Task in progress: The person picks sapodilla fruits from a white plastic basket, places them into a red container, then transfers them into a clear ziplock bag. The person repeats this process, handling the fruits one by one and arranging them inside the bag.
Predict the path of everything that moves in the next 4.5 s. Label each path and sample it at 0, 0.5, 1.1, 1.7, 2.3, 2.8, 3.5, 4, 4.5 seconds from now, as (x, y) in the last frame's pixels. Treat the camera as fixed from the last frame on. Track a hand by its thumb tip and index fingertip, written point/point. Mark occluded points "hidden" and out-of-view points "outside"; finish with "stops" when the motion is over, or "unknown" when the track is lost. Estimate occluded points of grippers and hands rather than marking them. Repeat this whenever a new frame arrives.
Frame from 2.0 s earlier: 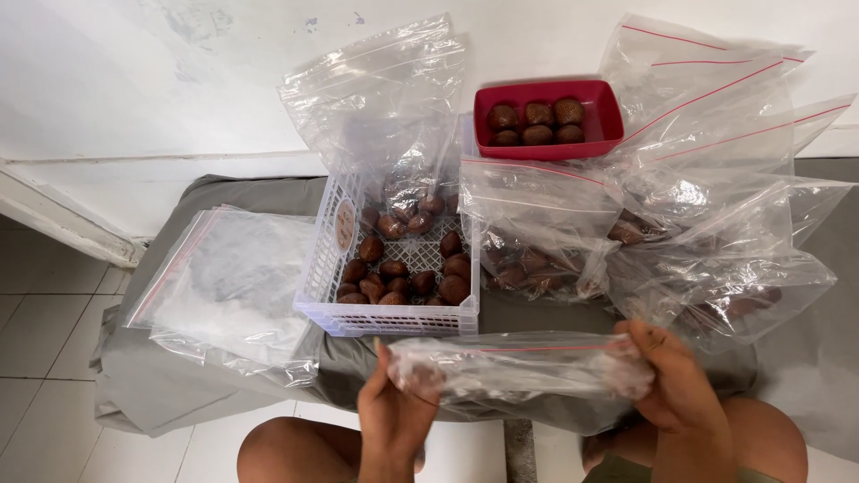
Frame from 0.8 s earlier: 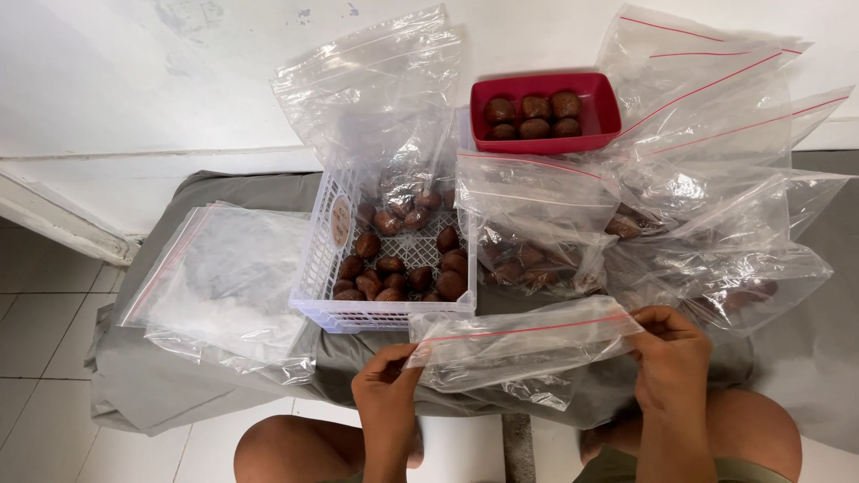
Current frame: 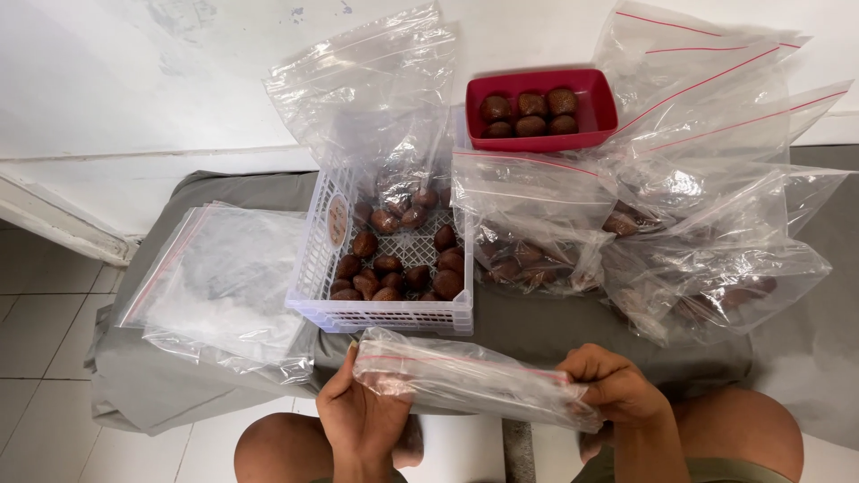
clear ziplock bag: (472, 381) (449, 371) (499, 340) (471, 380) (470, 371) (518, 341) (477, 387) (471, 384) (453, 378)
left hand: (355, 352)/(370, 336) (326, 379)/(336, 339) (391, 348)/(386, 347) (359, 358)/(380, 341) (366, 376)/(370, 342) (417, 355)/(407, 349) (368, 372)/(384, 372) (340, 359)/(360, 363) (346, 399)/(362, 353)
right hand: (583, 392)/(577, 404) (562, 383)/(574, 396) (608, 332)/(623, 320) (585, 384)/(574, 388) (599, 400)/(581, 395) (624, 331)/(644, 324) (586, 385)/(564, 380) (586, 385)/(578, 397) (570, 367)/(565, 370)

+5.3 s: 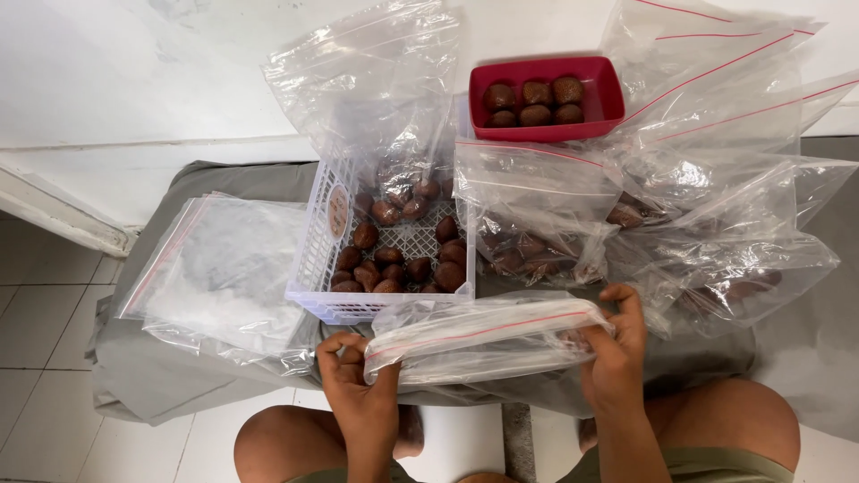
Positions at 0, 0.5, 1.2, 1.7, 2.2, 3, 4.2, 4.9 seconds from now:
clear ziplock bag: (486, 339) (498, 376) (487, 348) (527, 334) (562, 343) (583, 334) (543, 300) (541, 306)
left hand: (394, 357)/(371, 343) (396, 384)/(402, 379) (367, 339)/(391, 332) (438, 368)/(432, 357) (461, 370)/(452, 358) (560, 347)/(560, 329) (544, 331)/(525, 272) (519, 326)/(530, 276)
right hand: (581, 323)/(599, 303) (597, 340)/(581, 314) (600, 326)/(577, 329) (608, 298)/(621, 322) (686, 357)/(706, 350) (654, 317)/(685, 318) (581, 310)/(559, 275) (565, 330)/(542, 275)

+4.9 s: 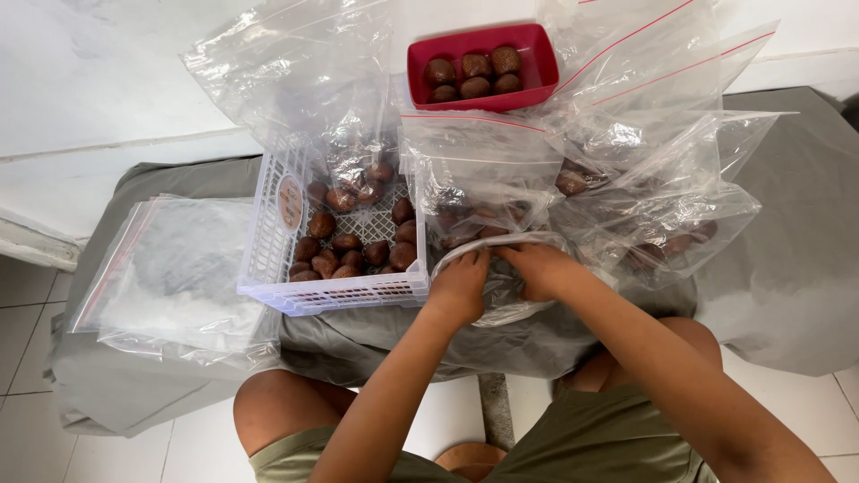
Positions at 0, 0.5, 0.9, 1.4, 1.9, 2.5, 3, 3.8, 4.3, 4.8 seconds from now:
brown sapodilla fruit: (443, 94) (443, 94) (443, 94) (443, 94) (443, 94) (439, 78) (434, 62) (516, 261) (527, 265) (528, 260)
left hand: (477, 300)/(485, 250) (491, 283)/(494, 257) (479, 279)/(480, 241) (485, 265)/(495, 244) (487, 163)/(495, 146) (437, 99)/(429, 85) (402, 80)/(403, 63) (495, 289)/(500, 274) (499, 297)/(489, 250) (504, 212)/(506, 195)
right hand: (520, 299)/(496, 248) (510, 276)/(500, 254) (518, 280)/(511, 255) (527, 283)/(512, 273) (504, 166)/(498, 165) (447, 91)/(450, 80) (429, 72)/(443, 75) (514, 272)/(517, 246) (533, 275)/(529, 256) (510, 211)/(507, 201)

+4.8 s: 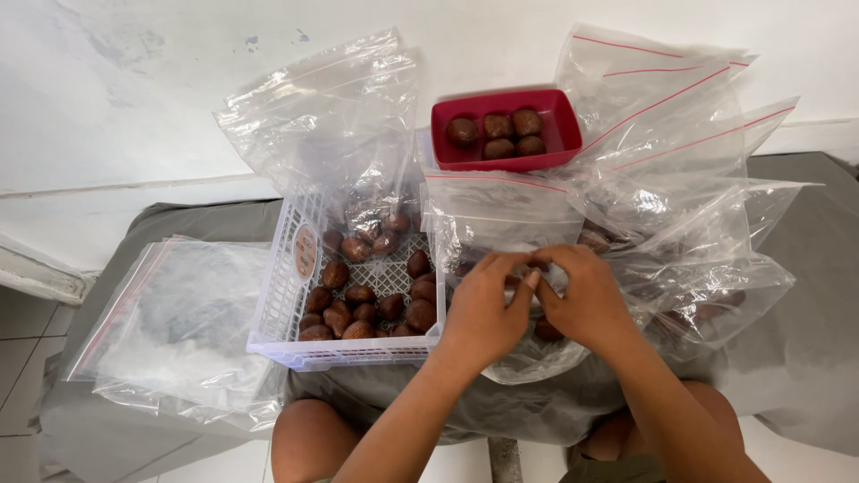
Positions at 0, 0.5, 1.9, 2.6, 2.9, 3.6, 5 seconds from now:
clear ziplock bag: (534, 342) (534, 342) (534, 342) (519, 329) (521, 328) (525, 336) (525, 336)
brown sapodilla fruit: (498, 149) (490, 143) (504, 174) (527, 308) (529, 308) (526, 337) (526, 337)
brown sapodilla fruit: (462, 131) (462, 131) (462, 131) (462, 131) (462, 131) (462, 131) (481, 120)
left hand: (529, 277)/(530, 258) (461, 175)/(466, 147) (498, 193)/(492, 153) (502, 356)/(495, 303) (519, 346)/(501, 299) (518, 260)/(516, 231) (454, 157)/(455, 119)
right hand: (532, 273)/(529, 261) (486, 149)/(497, 134) (502, 166)/(506, 154) (533, 315)/(533, 299) (536, 317)/(534, 298) (524, 236)/(520, 231) (474, 129)/(492, 105)

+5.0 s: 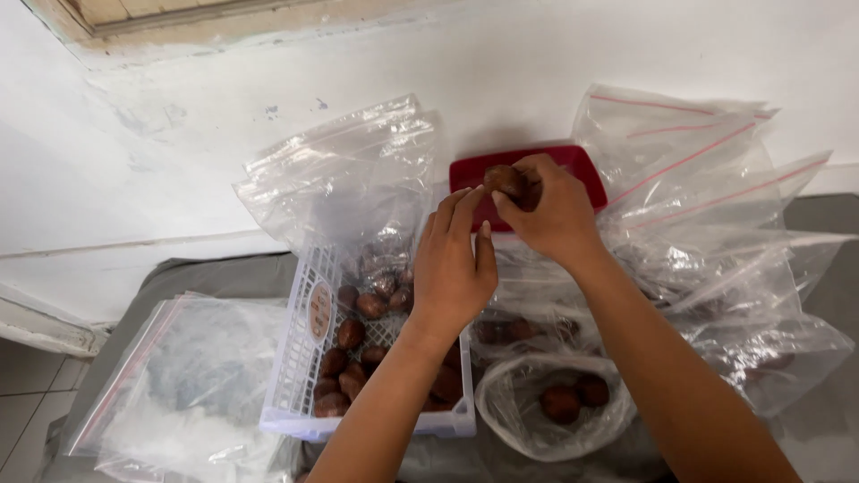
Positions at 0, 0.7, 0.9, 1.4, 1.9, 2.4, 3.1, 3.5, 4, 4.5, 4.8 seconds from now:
brown sapodilla fruit: (506, 184) (571, 385) (573, 382) (565, 378) (570, 369) stops
brown sapodilla fruit: (517, 182) (517, 182) (517, 182) (517, 182) (517, 182) (509, 177) (528, 193) (557, 338) (540, 382) stops
left hand: (483, 231)/(483, 191) (551, 431)/(538, 375) (556, 437)/(538, 372) (563, 408)/(539, 366) (564, 308)/(557, 272) (511, 186)/(506, 167) (516, 191)/(495, 177) (569, 334)/(549, 322) (528, 398)/(512, 366) (532, 403)/(519, 369) (554, 393)/(544, 358)
right hand: (500, 197)/(518, 170) (578, 400)/(580, 370) (580, 393)/(578, 366) (571, 395)/(567, 372) (563, 300)/(557, 284) (513, 201)/(517, 170) (514, 207)/(534, 174) (560, 368)/(568, 321) (551, 398)/(543, 365) (546, 400)/(543, 377) (556, 387)/(546, 365)

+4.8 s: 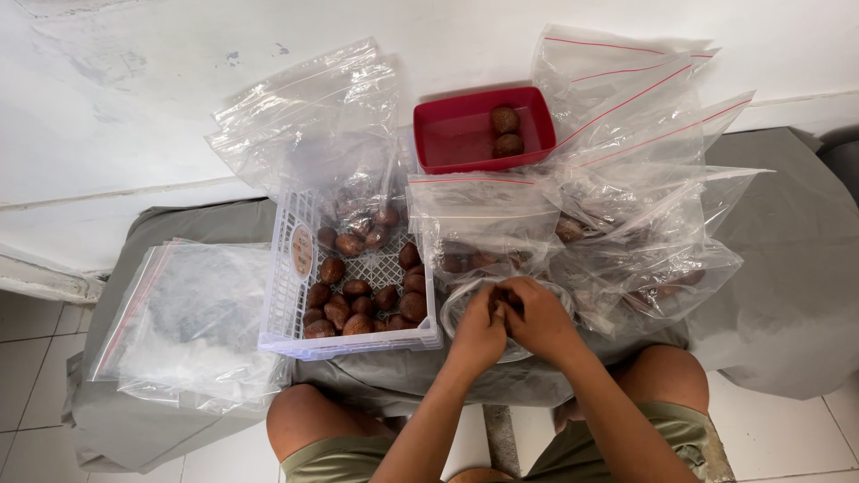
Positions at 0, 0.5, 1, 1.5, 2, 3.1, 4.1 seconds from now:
brown sapodilla fruit: (507, 145) (507, 145) (494, 135) (496, 122) (507, 272) (490, 321) (492, 327)
brown sapodilla fruit: (503, 121) (503, 121) (503, 121) (503, 121) (503, 121) (503, 121) (494, 135)
left hand: (499, 310)/(494, 283) (499, 182)/(497, 158) (489, 135)/(487, 125) (481, 145)/(482, 133) (485, 294)/(491, 281) (485, 325)/(477, 307) (513, 125)/(497, 109)
right hand: (504, 306)/(497, 289) (513, 178)/(514, 162) (500, 146)/(500, 124) (489, 138)/(502, 110) (494, 286)/(510, 254) (495, 332)/(486, 307) (499, 154)/(497, 114)

